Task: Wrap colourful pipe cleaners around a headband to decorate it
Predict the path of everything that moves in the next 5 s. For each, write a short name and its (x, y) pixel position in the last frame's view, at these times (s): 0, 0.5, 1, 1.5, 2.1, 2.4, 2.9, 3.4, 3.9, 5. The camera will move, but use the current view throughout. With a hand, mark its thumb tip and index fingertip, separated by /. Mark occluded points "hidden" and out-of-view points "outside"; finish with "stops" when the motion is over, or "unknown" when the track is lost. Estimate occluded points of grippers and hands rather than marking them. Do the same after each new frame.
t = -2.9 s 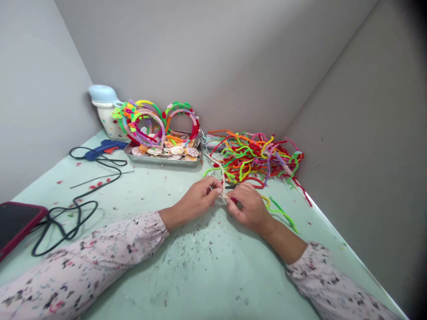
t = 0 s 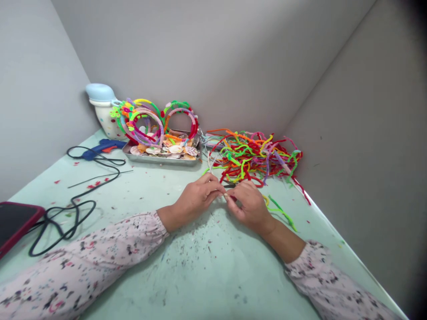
headband partly wrapped in green, red and pink: (231, 196) (230, 198) (230, 198) (230, 197) (232, 201) (221, 199) (218, 191) (210, 192) (205, 195) (202, 192)
pale cream pipe cleaner: (209, 165) (209, 168) (210, 168) (212, 170) (195, 178) (183, 175) (182, 179) (192, 168) (191, 166) (184, 165)
left hand: (220, 192)/(225, 191) (219, 193)/(224, 194) (218, 194)/(224, 194) (219, 194)/(224, 194) (227, 192)/(222, 198) (218, 197)/(218, 198) (206, 190)/(206, 196) (202, 189)/(198, 204) (198, 188)/(193, 209) (194, 181)/(192, 202)
right hand: (228, 198)/(227, 199) (228, 199)/(227, 201) (228, 199)/(228, 202) (227, 199)/(227, 200) (229, 204)/(226, 202) (225, 202)/(221, 198) (224, 186)/(215, 195) (215, 188)/(212, 189) (209, 196)/(205, 194) (203, 191)/(203, 190)

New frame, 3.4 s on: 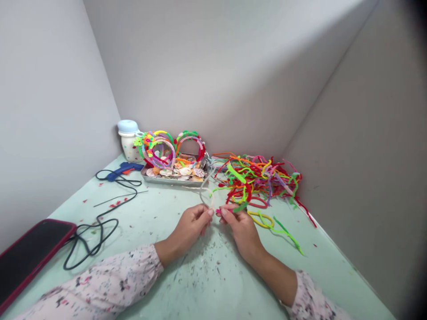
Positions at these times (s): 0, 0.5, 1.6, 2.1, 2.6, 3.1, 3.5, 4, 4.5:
headband partly wrapped in green, red and pink: (220, 212) (214, 215) (212, 212) (222, 207) (220, 210) (228, 207) (224, 210) (222, 212) (223, 214)
pale cream pipe cleaner: (204, 191) (203, 189) (196, 188) (200, 183) (200, 182) (204, 171) (201, 184) (186, 195) (186, 196)
left hand: (213, 210)/(209, 223) (209, 209)/(205, 228) (205, 202)/(204, 222) (211, 207)/(207, 215) (209, 208)/(206, 215) (206, 203)/(206, 206) (212, 209)/(209, 213) (210, 208)/(206, 215) (208, 209)/(204, 215)
right hand: (224, 209)/(221, 210) (218, 217)/(215, 214) (213, 212)/(212, 211) (216, 204)/(215, 207) (214, 210)/(213, 210) (220, 204)/(220, 206) (218, 209)/(218, 211) (216, 210)/(215, 212) (216, 213)/(214, 213)

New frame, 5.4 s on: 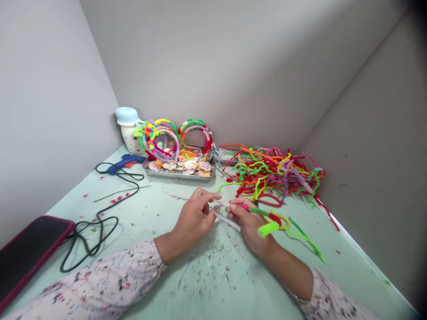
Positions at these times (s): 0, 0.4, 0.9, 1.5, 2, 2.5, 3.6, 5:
headband partly wrapped in green, red and pink: (242, 206) (238, 209) (238, 211) (233, 211) (230, 212) (230, 214) (239, 206) (239, 207)
pale cream pipe cleaner: (184, 199) (185, 204) (174, 227) (219, 215) hidden hidden (189, 187) (200, 172)
left hand: (219, 208)/(221, 199) (220, 210)/(223, 207) (219, 210)/(221, 211) (220, 208)/(218, 213) (218, 210)/(216, 219) (220, 212)/(217, 218) (224, 208)/(225, 210) (222, 208)/(223, 214)
right hand: (233, 203)/(231, 205) (229, 206)/(229, 208) (228, 208)/(229, 209) (227, 211)/(226, 208) (227, 215)/(223, 214) (228, 215)/(223, 214) (232, 205)/(229, 208) (229, 206)/(228, 211)

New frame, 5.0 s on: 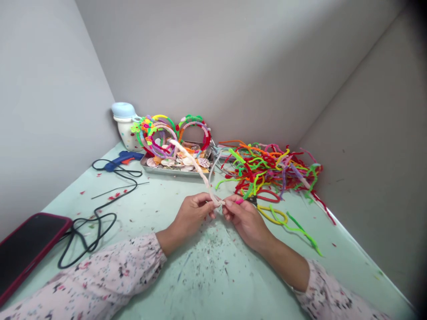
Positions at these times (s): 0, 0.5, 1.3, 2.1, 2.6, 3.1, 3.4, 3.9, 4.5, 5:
headband partly wrapped in green, red and pink: (236, 202) (235, 203) (234, 204) (233, 206) (232, 208) (231, 210) (231, 210) (231, 208) (230, 211) (228, 216)
pale cream pipe cleaner: (197, 167) (208, 156) (214, 157) (223, 158) (222, 163) (222, 167) (222, 168) (220, 170) (223, 174) (224, 179)
right hand: (227, 201)/(225, 206) (226, 202)/(223, 208) (224, 202)/(222, 205) (224, 204)/(222, 204) (224, 206)/(221, 205) (224, 208)/(220, 204) (224, 209)/(221, 208) (224, 207)/(220, 202) (225, 212)/(221, 213) (224, 214)/(219, 213)

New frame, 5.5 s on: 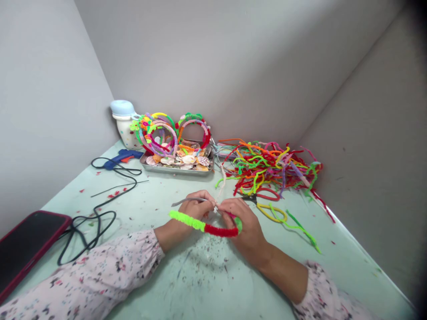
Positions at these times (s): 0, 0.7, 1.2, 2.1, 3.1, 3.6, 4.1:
headband partly wrapped in green, red and pink: (228, 213) (235, 203) (235, 201) (236, 204) (234, 207) (227, 211) (244, 196)
pale cream pipe cleaner: (224, 179) (215, 174) (215, 176) (211, 173) (171, 204) (170, 206) (173, 217)
left hand: (213, 205)/(213, 208) (219, 204)/(218, 198) (219, 203)/(222, 202) (217, 201)/(219, 198) (216, 202)/(215, 204) (216, 201)/(215, 206) (218, 204)/(218, 201)
right hand: (225, 212)/(217, 211) (226, 201)/(224, 202) (231, 201)/(225, 209) (229, 201)/(225, 202) (227, 206)/(222, 204) (224, 209)/(217, 208) (236, 191)/(231, 190)

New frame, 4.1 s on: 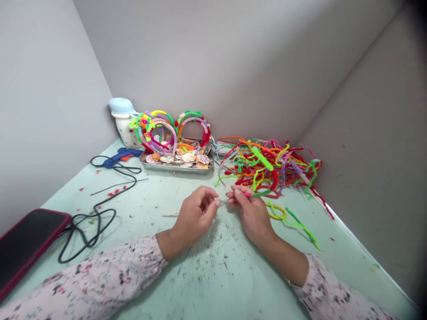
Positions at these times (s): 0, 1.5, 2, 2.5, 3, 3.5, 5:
headband partly wrapped in green, red and pink: (244, 194) (237, 197) (238, 199) (237, 201) (236, 203) (233, 205) (231, 205)
pale cream pipe cleaner: (173, 215) (182, 232) (194, 207) (206, 172) (208, 162) (218, 156) (215, 157)
left hand: (219, 202)/(219, 199) (222, 198)/(225, 199) (219, 198)/(222, 204) (218, 197)/(220, 202) (217, 198)/(218, 202) (218, 199)/(219, 204) (217, 201)/(217, 209)
right hand: (237, 189)/(232, 188) (232, 195)/(226, 197) (231, 196)/(225, 199) (228, 198)/(222, 200) (226, 200)/(222, 199) (225, 204)/(220, 200) (226, 207)/(219, 204)

